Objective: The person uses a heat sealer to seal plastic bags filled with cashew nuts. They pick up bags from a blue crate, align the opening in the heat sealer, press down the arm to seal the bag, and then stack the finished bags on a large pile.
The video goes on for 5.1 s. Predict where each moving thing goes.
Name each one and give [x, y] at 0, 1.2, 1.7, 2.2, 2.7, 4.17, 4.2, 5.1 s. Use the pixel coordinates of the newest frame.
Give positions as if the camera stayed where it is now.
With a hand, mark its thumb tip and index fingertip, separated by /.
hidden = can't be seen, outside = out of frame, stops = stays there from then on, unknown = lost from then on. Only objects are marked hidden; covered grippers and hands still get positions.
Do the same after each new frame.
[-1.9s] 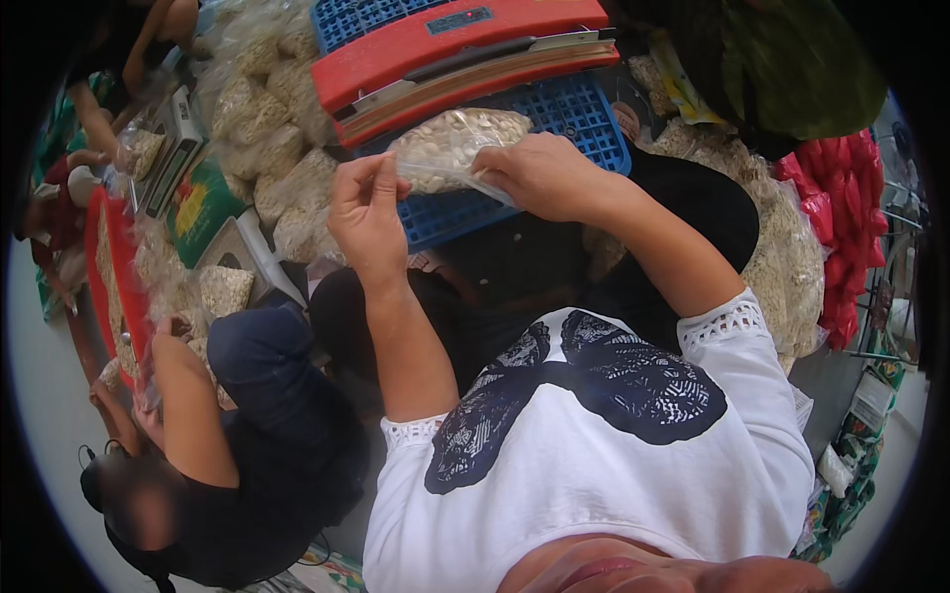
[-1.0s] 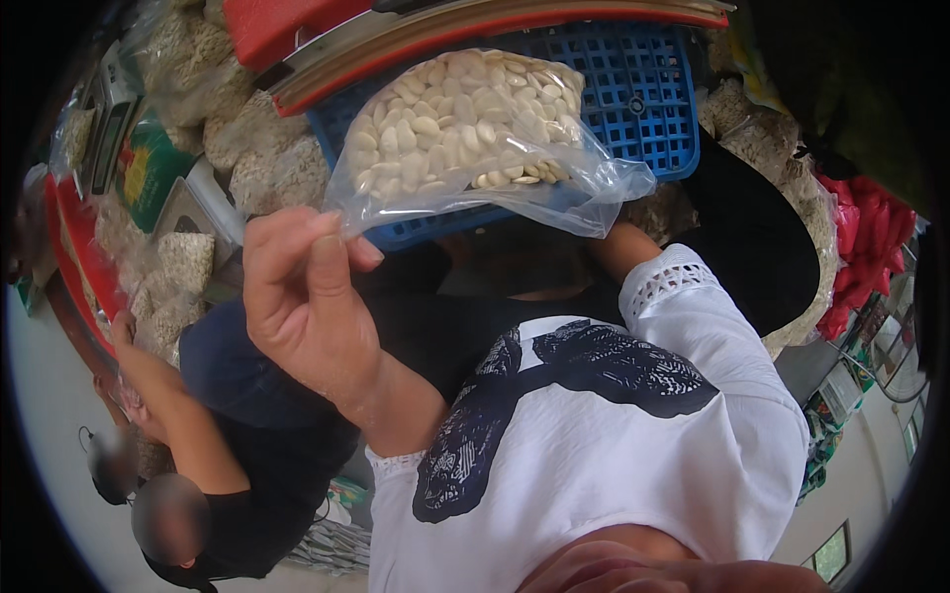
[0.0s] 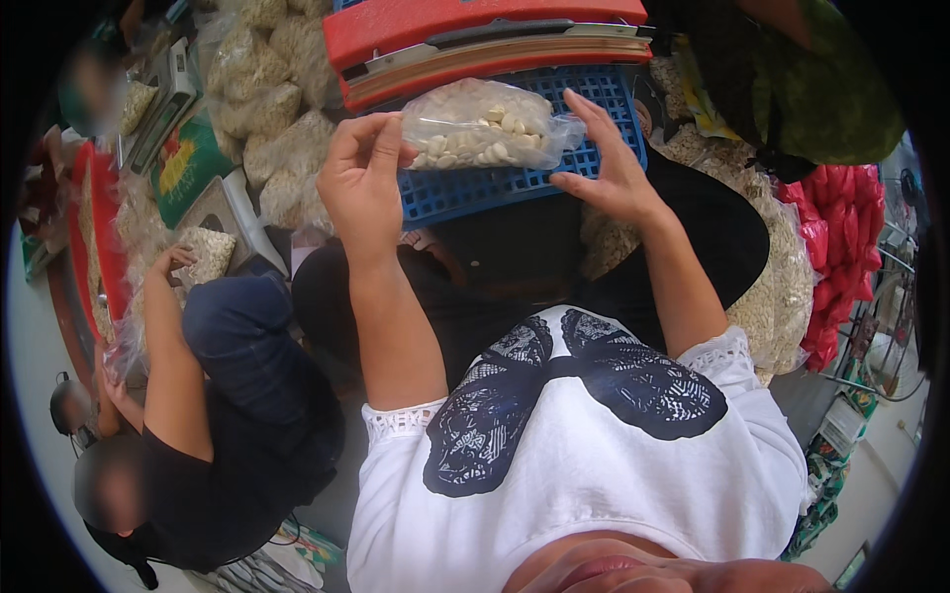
red heat sealer arm with black handle: [493, 30] [493, 30] [493, 30] [488, 52] [488, 53] [493, 29] stops
clear plastic bag of nuts: [478, 127] [490, 137] [487, 134] [480, 144] [479, 150] [496, 123] [496, 125] [772, 323]
left hand: [395, 123]/[395, 118] [396, 82]/[400, 103] [386, 92]/[403, 107] [411, 93]/[424, 108] [401, 102]/[412, 112] [483, 123]/[459, 105] [482, 125]/[461, 108] [794, 285]/[768, 265]
right hand: [558, 173]/[567, 97] [562, 41]/[570, 56] [557, 48]/[563, 66] [515, 70]/[490, 41] [509, 73]/[488, 48] [527, 132]/[552, 76] [531, 130]/[555, 76] [808, 341]/[796, 330]

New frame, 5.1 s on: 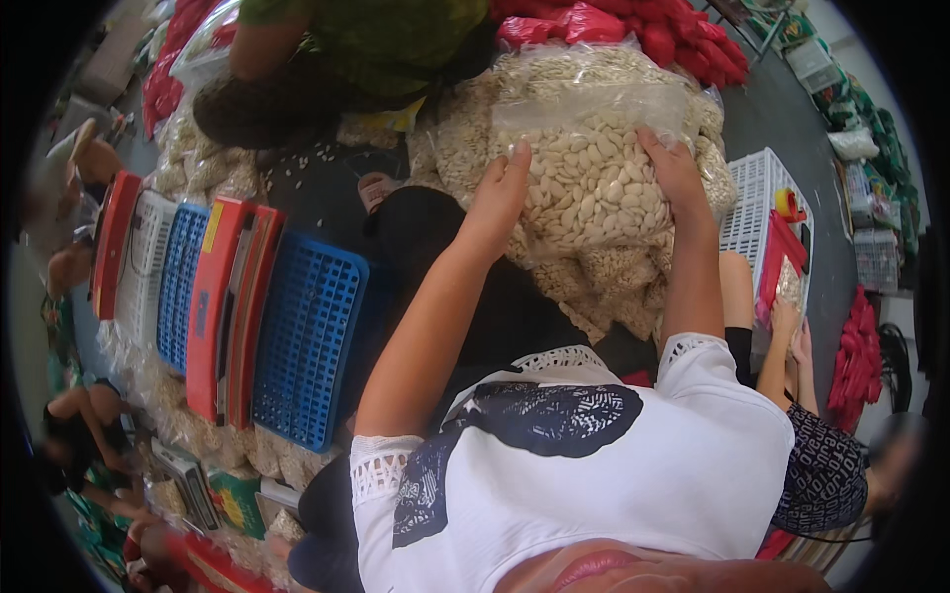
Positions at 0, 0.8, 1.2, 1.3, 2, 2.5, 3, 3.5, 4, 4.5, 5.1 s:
clear plastic bag of nuts: [591, 175] [617, 183] [610, 181] [604, 182] [613, 196] [607, 191] [531, 158] hidden hidden hidden hidden
clear plastic bag of nuts: hidden hidden hidden hidden hidden hidden [272, 447] [289, 384] [267, 452] [268, 399] [295, 359]
left hand: [527, 148]/[516, 155] [250, 487]/[247, 455] [244, 493]/[243, 465] [241, 496]/[240, 467] [225, 463]/[229, 453] [214, 452]/[213, 431] [311, 501]/[313, 495] [270, 388]/[254, 410] [233, 465]/[239, 460] [215, 480]/[223, 478] [248, 428]/[255, 430]
right hand: [644, 124]/[632, 130] [595, 203]/[614, 180] [594, 181]/[611, 159] [592, 183]/[609, 161] [642, 160]/[645, 151] [646, 144]/[647, 139] [549, 83]/[550, 78] [371, 274]/[357, 289] [306, 391]/[289, 390] [231, 373]/[240, 364] [279, 328]/[268, 308]

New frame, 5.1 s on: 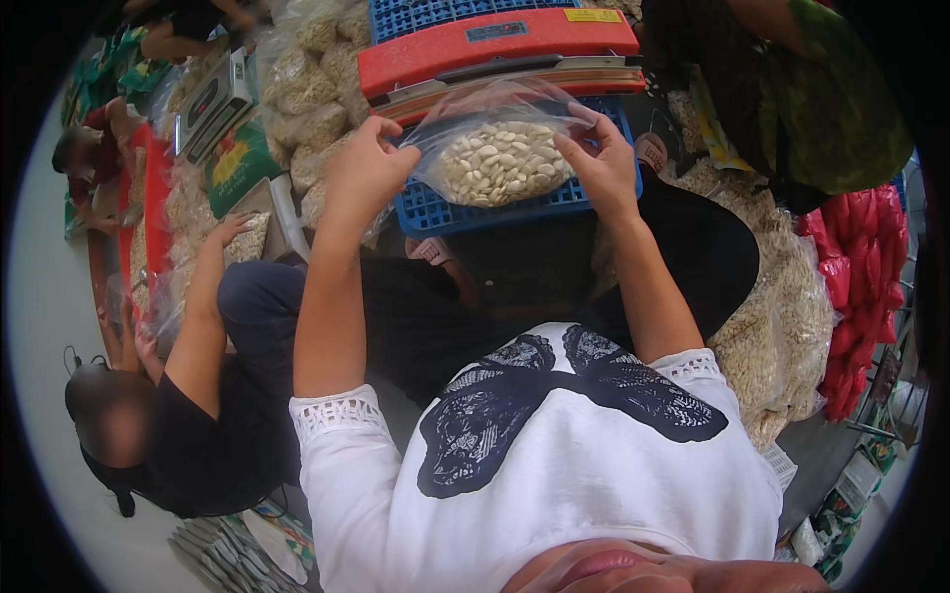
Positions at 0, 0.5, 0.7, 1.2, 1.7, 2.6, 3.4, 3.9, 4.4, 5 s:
red heat sealer arm with black handle: [497, 67] [497, 67] [497, 67] [497, 67] [497, 67] [502, 86] [500, 67] stops
clear plastic bag of nuts: [500, 156] [506, 157] [503, 151] [529, 176] [516, 165] [503, 168] [508, 155] [508, 152] [520, 172] [794, 315]
left hand: [404, 140]/[402, 148] [384, 132]/[380, 133] [404, 138]/[405, 109] [428, 121]/[445, 123] [424, 110]/[421, 119] [435, 111]/[436, 116] [436, 144]/[438, 148] [496, 166]/[463, 149] [492, 149]/[487, 159] [791, 273]/[762, 246]
right hand: [560, 134]/[568, 112] [593, 127]/[585, 105] [597, 120]/[586, 101] [629, 96]/[625, 86] [576, 83]/[584, 93] [519, 104]/[506, 78] [562, 82]/[564, 51] [534, 156]/[559, 133] [554, 152]/[568, 141] [838, 346]/[833, 329]

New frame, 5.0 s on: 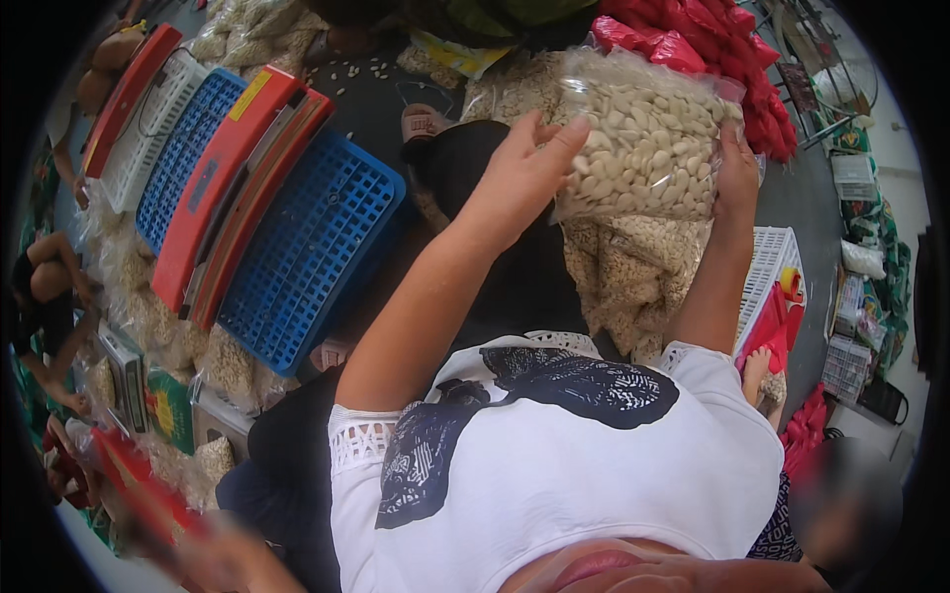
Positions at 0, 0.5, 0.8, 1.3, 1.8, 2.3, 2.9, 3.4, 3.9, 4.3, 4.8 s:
clear plastic bag of nuts: [646, 144] [654, 157] [615, 124] hidden hidden hidden hidden hidden hidden hidden hidden
clear plastic bag of nuts: [230, 363] [230, 363] [230, 363] [236, 343] [171, 398] [287, 282] [287, 279] [307, 262] [308, 248] [308, 237] [306, 255]
left hand: [575, 123]/[546, 120] [212, 343]/[224, 316] [240, 382]/[233, 393] [214, 363]/[215, 366] [124, 389]/[126, 389] [225, 308]/[211, 313] [237, 282]/[234, 266] [215, 274]/[226, 272] [229, 270]/[241, 276] [232, 263]/[245, 264] [233, 266]/[248, 263]
right hand: [726, 125]/[708, 114] [641, 182]/[669, 168] [615, 136]/[622, 112] [648, 112]/[651, 104] [234, 361]/[188, 302] [321, 216]/[319, 199] [298, 203]/[296, 204] [306, 157]/[310, 163] [300, 138]/[313, 144] [320, 123]/[321, 110] [276, 214]/[254, 204]

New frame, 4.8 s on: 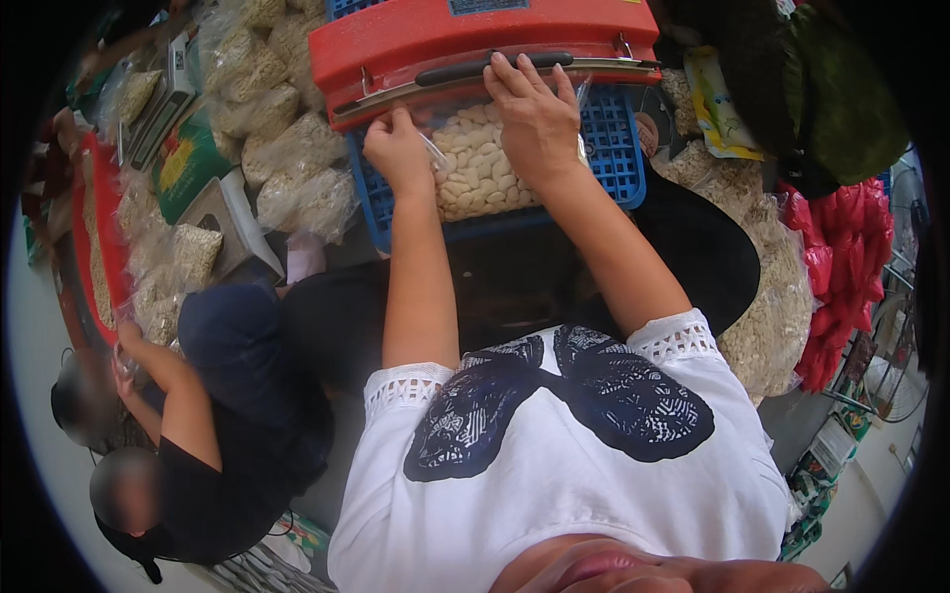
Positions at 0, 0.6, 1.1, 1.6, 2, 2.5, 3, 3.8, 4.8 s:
red heat sealer arm with black handle: [490, 68] [493, 44] stops
clear plastic bag of nuts: [490, 159] [488, 150] [498, 143] [515, 159] [585, 216] [740, 345] [765, 307] hidden hidden
clear plastic bag of nuts: hidden hidden hidden hidden hidden hidden hidden [343, 147] [465, 174]
left hand: [397, 99]/[414, 110] [395, 122]/[406, 126] [487, 156]/[450, 136] [455, 130]/[449, 141] [540, 173]/[539, 157] [734, 361]/[720, 320] [288, 151]/[293, 142] [329, 130]/[325, 127] [316, 200]/[324, 204]
right hand: [508, 100]/[493, 69] [527, 84]/[504, 48] [530, 150]/[558, 127] [559, 137]/[587, 125] [658, 203]/[669, 181] [763, 367]/[770, 372] [742, 316]/[762, 314] [783, 302]/[786, 290] [533, 170]/[547, 160]

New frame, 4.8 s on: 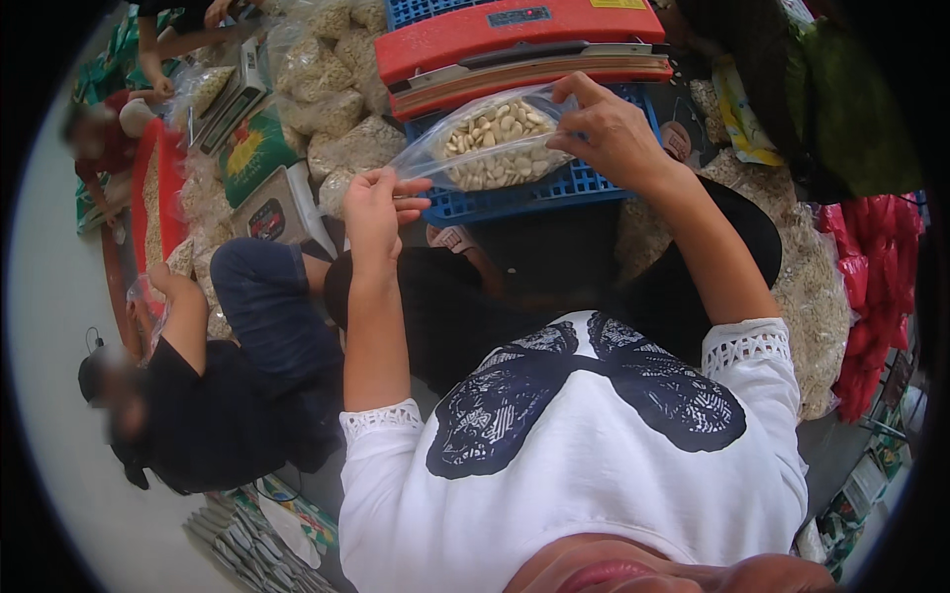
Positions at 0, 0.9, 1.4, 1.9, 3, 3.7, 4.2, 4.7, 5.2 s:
clear plastic bag of nuts: [497, 142] [504, 148] [526, 157] [543, 169] [524, 147] [527, 148] [526, 142] [545, 155] [636, 180]
left hand: [375, 166]/[382, 172] [374, 137]/[379, 148] [455, 146]/[456, 117] [437, 112]/[448, 114] [447, 100]/[449, 107] [441, 121]/[441, 126] [512, 143]/[475, 145] [493, 133]/[497, 154] [571, 140]/[573, 136]
right hand: [554, 143]/[565, 135] [602, 121]/[593, 105] [618, 117]/[604, 98] [639, 90]/[627, 88] [536, 88]/[516, 61] [534, 92]/[517, 64] [561, 120]/[579, 124] [593, 124]/[602, 132] [703, 177]/[701, 160]

